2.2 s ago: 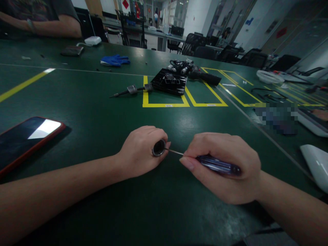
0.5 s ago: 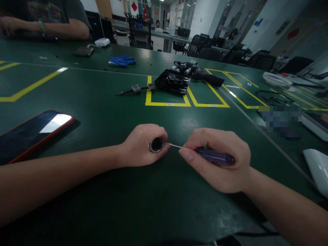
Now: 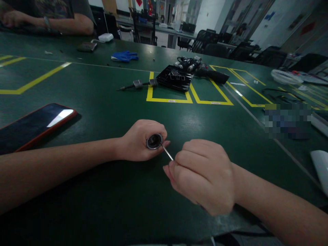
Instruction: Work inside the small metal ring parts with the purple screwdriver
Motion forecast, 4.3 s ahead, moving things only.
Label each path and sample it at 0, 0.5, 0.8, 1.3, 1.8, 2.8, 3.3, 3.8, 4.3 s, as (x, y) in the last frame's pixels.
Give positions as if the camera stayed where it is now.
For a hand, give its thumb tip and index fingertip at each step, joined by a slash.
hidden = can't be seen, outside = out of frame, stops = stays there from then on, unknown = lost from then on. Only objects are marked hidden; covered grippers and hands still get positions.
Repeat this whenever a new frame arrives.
purple screwdriver: (173, 161) (202, 142) (196, 165) (203, 151) (200, 135) (199, 134) (201, 137) (200, 143) (201, 148)
right hand: (169, 176)/(180, 182) (181, 141)/(190, 152) (177, 163)/(184, 175) (180, 148)/(188, 160) (182, 133)/(190, 142) (182, 130)/(190, 141) (185, 135)/(193, 144) (181, 143)/(190, 153) (179, 149)/(187, 157)

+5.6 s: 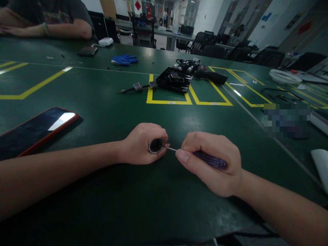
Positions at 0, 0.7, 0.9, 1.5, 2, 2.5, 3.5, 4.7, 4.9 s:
purple screwdriver: (202, 156) (205, 154) (201, 152) (200, 140) (199, 139) (203, 144) (219, 116) (278, 86) (280, 83)
metal ring socket part: (156, 146) (156, 145) (156, 146) (156, 145) (156, 145) (156, 145) (166, 129) (189, 93) (191, 89)
left hand: (166, 148)/(162, 148) (167, 147)/(162, 148) (167, 148)/(162, 149) (168, 147)/(163, 148) (168, 147)/(163, 148) (167, 147)/(162, 148) (177, 136)/(170, 125) (215, 103)/(217, 94) (199, 94)/(194, 94)
right hand: (179, 156)/(189, 168) (183, 154)/(192, 167) (180, 152)/(189, 164) (183, 138)/(191, 148) (183, 136)/(191, 146) (186, 142)/(193, 152) (208, 108)/(215, 118) (276, 76)/(275, 85) (276, 75)/(275, 84)

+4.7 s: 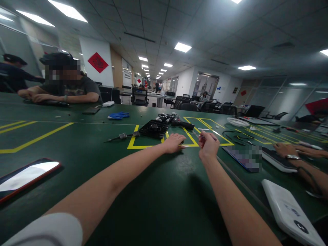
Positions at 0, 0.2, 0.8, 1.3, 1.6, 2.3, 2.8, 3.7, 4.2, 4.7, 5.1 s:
purple screwdriver: (206, 137) (205, 135) (194, 138) (180, 146) (166, 162) (200, 136) (197, 138) (192, 139) (175, 154) (160, 171) (158, 171)
metal ring socket part: (123, 136) (123, 136) (124, 136) (136, 155) (136, 169) (177, 138) (173, 139) (168, 141) stops
metal ring socket part: (136, 134) (136, 134) (136, 134) (136, 134) (136, 134) (136, 134) (136, 134) (141, 136) (146, 158) (138, 168) (134, 171)
left hand: (184, 147)/(185, 140) (169, 141)/(167, 141) (128, 140)/(126, 135) (140, 162)/(138, 150) (140, 176)/(138, 163) (176, 143)/(179, 136) (173, 142)/(173, 140) (140, 140)/(139, 135) (145, 163)/(148, 154) (146, 171)/(145, 168) (145, 172)/(139, 174)
right hand: (203, 132)/(204, 136) (202, 131)/(203, 136) (190, 133)/(192, 138) (176, 138)/(179, 145) (155, 158)/(160, 168) (196, 129)/(197, 138) (193, 130)/(192, 139) (185, 133)/(187, 142) (166, 148)/(170, 158) (149, 169)/(153, 176) (148, 167)/(152, 177)

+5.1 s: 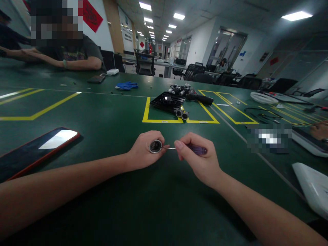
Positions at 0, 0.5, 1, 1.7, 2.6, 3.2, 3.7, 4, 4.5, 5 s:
purple screwdriver: (190, 149) (188, 156) (190, 146) (189, 152) (186, 151) (187, 152) (187, 146) (189, 152) (188, 146) (189, 149)
right hand: (177, 144)/(181, 155) (175, 152)/(179, 162) (180, 139)/(182, 149) (175, 148)/(181, 157) (170, 148)/(179, 152) (173, 149)/(175, 155) (175, 142)/(178, 153) (175, 147)/(181, 159) (175, 142)/(177, 153) (176, 145)/(181, 157)

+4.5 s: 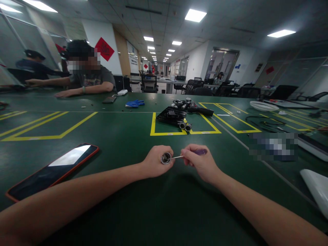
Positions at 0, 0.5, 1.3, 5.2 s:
purple screwdriver: (193, 154) (193, 157) (192, 155) (217, 159)
right hand: (181, 151)/(184, 160) (183, 153)/(188, 164) (180, 153)/(185, 163) (200, 153)/(190, 149)

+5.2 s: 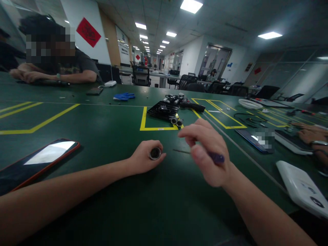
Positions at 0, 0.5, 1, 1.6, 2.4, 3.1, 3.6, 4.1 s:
purple screwdriver: (204, 155) (184, 160) (182, 154) (183, 152) (183, 156) (183, 152) stops
right hand: (187, 149)/(177, 144) (170, 159)/(177, 164) (171, 149)/(175, 157) (172, 148)/(174, 154) (173, 151)/(175, 160) (174, 147)/(176, 156) stops

